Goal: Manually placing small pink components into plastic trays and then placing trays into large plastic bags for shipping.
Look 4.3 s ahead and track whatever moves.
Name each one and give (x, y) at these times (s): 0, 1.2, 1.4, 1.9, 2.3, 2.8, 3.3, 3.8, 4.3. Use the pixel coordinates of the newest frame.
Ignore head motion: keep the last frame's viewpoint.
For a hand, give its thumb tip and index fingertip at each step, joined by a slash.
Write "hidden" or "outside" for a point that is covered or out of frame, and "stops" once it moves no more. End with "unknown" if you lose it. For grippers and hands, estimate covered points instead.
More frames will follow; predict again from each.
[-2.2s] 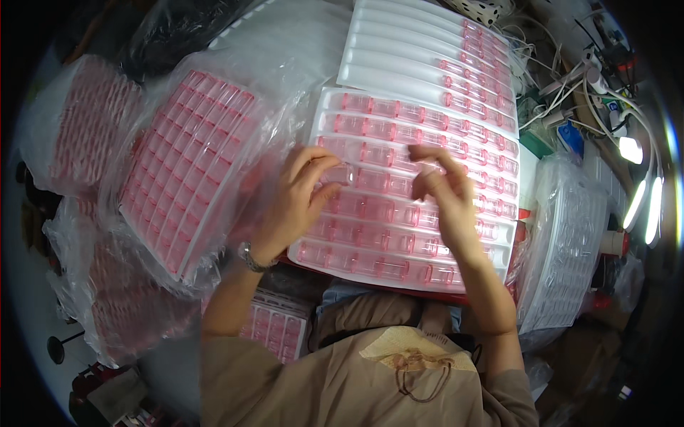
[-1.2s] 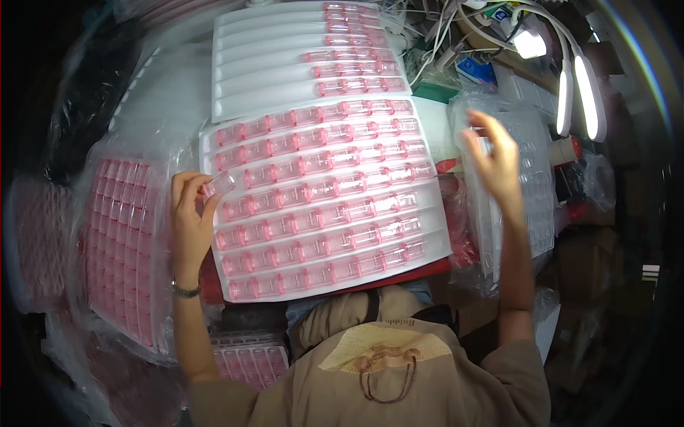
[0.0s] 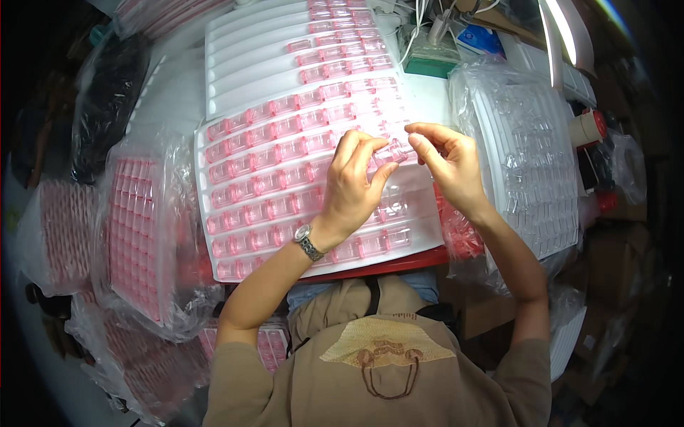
pink translucent tube: (389, 155) (402, 208) (405, 208) stops
clear plastic insert: (404, 135) (424, 198) (421, 202) hidden hidden hidden hidden hidden hidden
left hand: (392, 164)/(387, 144) (397, 225)/(393, 206) (401, 220)/(396, 200) (398, 250)/(397, 225) (405, 253)/(406, 229) (371, 215)/(364, 187) (374, 235)/(372, 211) (364, 199)/(358, 181) (361, 210)/(354, 188)
right hand: (413, 137)/(404, 130) (441, 191)/(434, 182) (431, 202)/(428, 200) (480, 175)/(466, 163) (419, 238)/(412, 209) (460, 190)/(457, 169) (392, 210)/(404, 169) (507, 166)/(508, 155) (528, 149)/(527, 133)

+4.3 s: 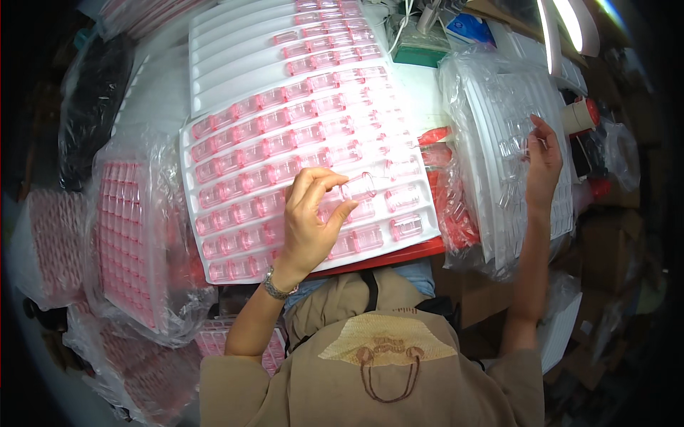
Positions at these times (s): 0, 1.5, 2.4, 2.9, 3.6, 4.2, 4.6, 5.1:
pink translucent tube: (358, 189) (382, 213) (374, 205) stops
clear plastic insert: (529, 137) (397, 185) hidden hidden hidden hidden hidden hidden
left hand: (354, 203)/(345, 182) (382, 229)/(371, 206) (372, 250)/(367, 231) (377, 248)/(373, 230) (375, 245)/(373, 224) (357, 268)/(353, 248) (352, 269)/(345, 247) unknown
right hand: (521, 137)/(520, 121) (397, 195)/(401, 182) (539, 160)/(539, 151) (633, 195)/(629, 184) (504, 143)/(507, 136) (408, 250)/(404, 244) (430, 214)/(430, 197) (491, 175)/(484, 172)

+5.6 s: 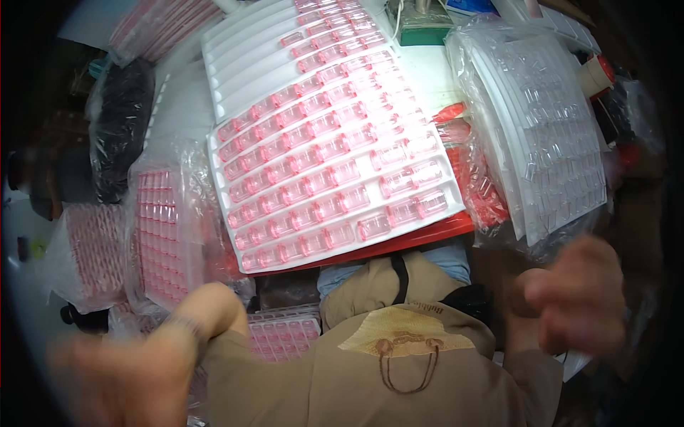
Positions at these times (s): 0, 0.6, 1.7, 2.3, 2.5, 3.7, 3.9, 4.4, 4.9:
pink translucent tube: hidden hidden (390, 215) (381, 193) (378, 184) stops
pink translucent tube: hidden hidden hidden hidden hidden hidden hidden (326, 176) (352, 197)
right hand: (547, 325)/(545, 299) (559, 209)/(559, 201) (401, 231)/(402, 200) (538, 175)/(538, 156) (505, 147)/(494, 136) (540, 158)/(544, 150) (540, 163)/(542, 156) (369, 163)/(372, 164) (355, 177)/(362, 165)

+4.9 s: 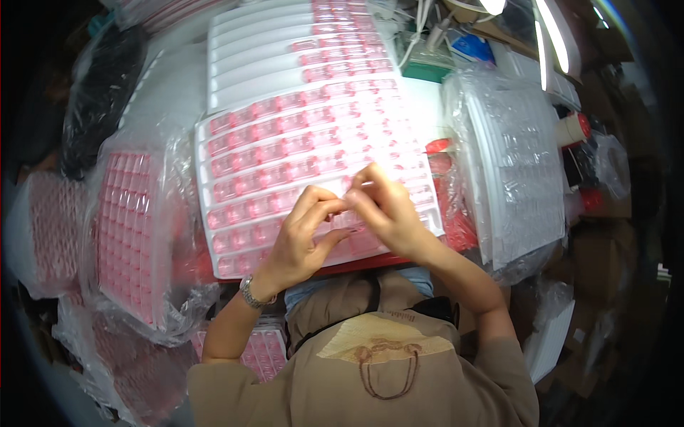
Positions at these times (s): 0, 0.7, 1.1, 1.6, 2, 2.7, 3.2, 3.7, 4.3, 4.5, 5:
pink translucent tube: (342, 219) (333, 189) hidden hidden hidden hidden hidden hidden hidden hidden hidden
pink translucent tube: hidden (322, 218) (341, 212) (336, 219) (341, 212) (336, 215) (336, 215) (336, 215) hidden hidden hidden
pink translucent tube: hidden hidden hidden hidden hidden (331, 249) (304, 250) (303, 252) (310, 224) (323, 235) hidden
left hand: (349, 233)/(348, 207) (328, 230)/(325, 205) (350, 225)/(341, 201) (345, 227)/(334, 206) (343, 231)/(338, 211) (331, 267)/(329, 244) (316, 265)/(310, 242) (315, 263)/(309, 239) (310, 240)/(302, 218) (331, 247)/(318, 226) (298, 227)/(297, 205)
right hand: (349, 200)/(354, 189) (519, 149)/(526, 136) (421, 158)/(412, 148) (375, 238)/(350, 201) (423, 183)/(422, 156) (427, 215)/(437, 182) (484, 187)/(485, 170) (467, 191)/(467, 168) (374, 211)/(375, 197) (340, 239)/(341, 216) (499, 193)/(504, 183)

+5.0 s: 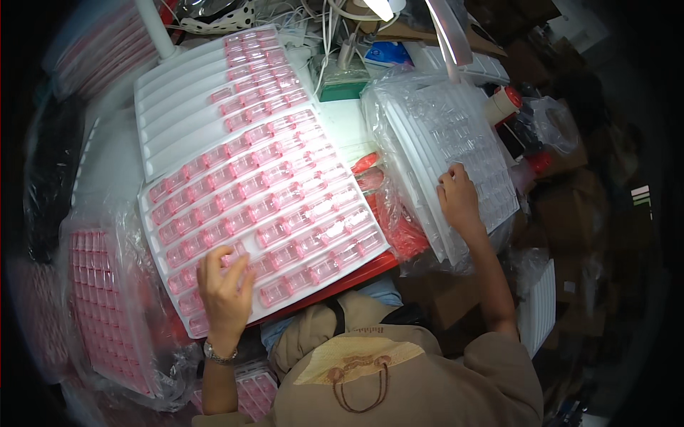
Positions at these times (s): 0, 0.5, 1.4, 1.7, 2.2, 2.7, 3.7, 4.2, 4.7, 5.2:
pink translucent tube: (232, 254) (220, 250) (256, 240) (253, 243) hidden hidden hidden hidden hidden hidden
pink translucent tube: hidden hidden hidden (214, 264) (245, 270) hidden hidden hidden hidden hidden
pink translucent tube: hidden hidden hidden hidden hidden hidden (234, 294) (238, 279) (245, 273) hidden
pink translucent tube: hidden hidden hidden hidden hidden hidden hidden hidden (241, 302) (236, 283)
left hand: (251, 275)/(244, 255) (228, 257)/(219, 239) (261, 253)/(252, 236) (223, 261)/(211, 241) (256, 282)/(242, 262) (236, 265)/(229, 245) (248, 302)/(231, 289) (254, 288)/(239, 272) (249, 311)/(236, 295) (249, 290)/(229, 273)
right hand: (441, 188)/(444, 177) (448, 165)/(452, 149) (456, 188)/(460, 172) (458, 182)/(458, 171) (257, 275)/(243, 244) (440, 192)/(439, 179) (398, 218)/(390, 184) (459, 162)/(462, 153) (489, 125)/(486, 126) (248, 241)/(251, 244)

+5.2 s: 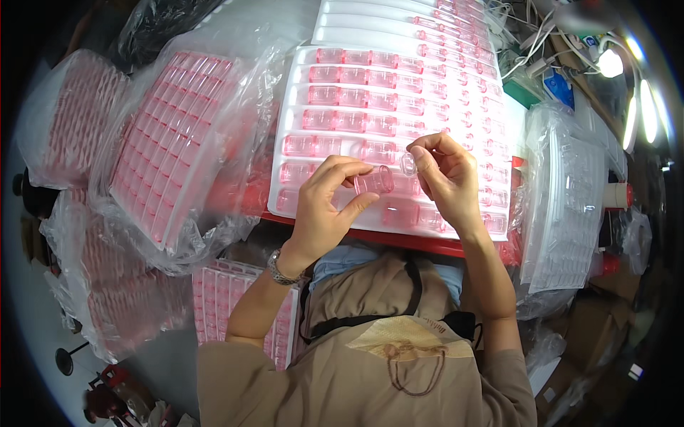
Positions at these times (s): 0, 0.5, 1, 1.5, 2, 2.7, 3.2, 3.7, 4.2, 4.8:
pink translucent tube: (373, 181) (368, 185) (363, 210) hidden hidden hidden hidden hidden hidden hidden
pink translucent tube: hidden hidden hidden hidden hidden hidden (290, 175) (314, 176) (355, 174) (298, 172)
clear plastic insert: (409, 162) (391, 176) hidden hidden hidden hidden hidden hidden hidden hidden
left hand: (378, 196)/(372, 168) (370, 198)/(364, 173) (353, 220)/(355, 190) (333, 235)/(333, 206) (311, 209)/(313, 184) (344, 202)/(334, 173) (293, 188)/(286, 167) (314, 190)/(312, 169) (353, 191)/(344, 163) (295, 184)/(286, 156)
right hand: (411, 150)/(410, 155) (405, 164)/(407, 163) (423, 170)/(412, 157) (386, 227)/(392, 183) (554, 208)/(560, 206) (548, 174)/(546, 165) (571, 190)/(582, 177) (573, 215)/(577, 209) (443, 146)/(440, 134) (373, 194)/(378, 142)

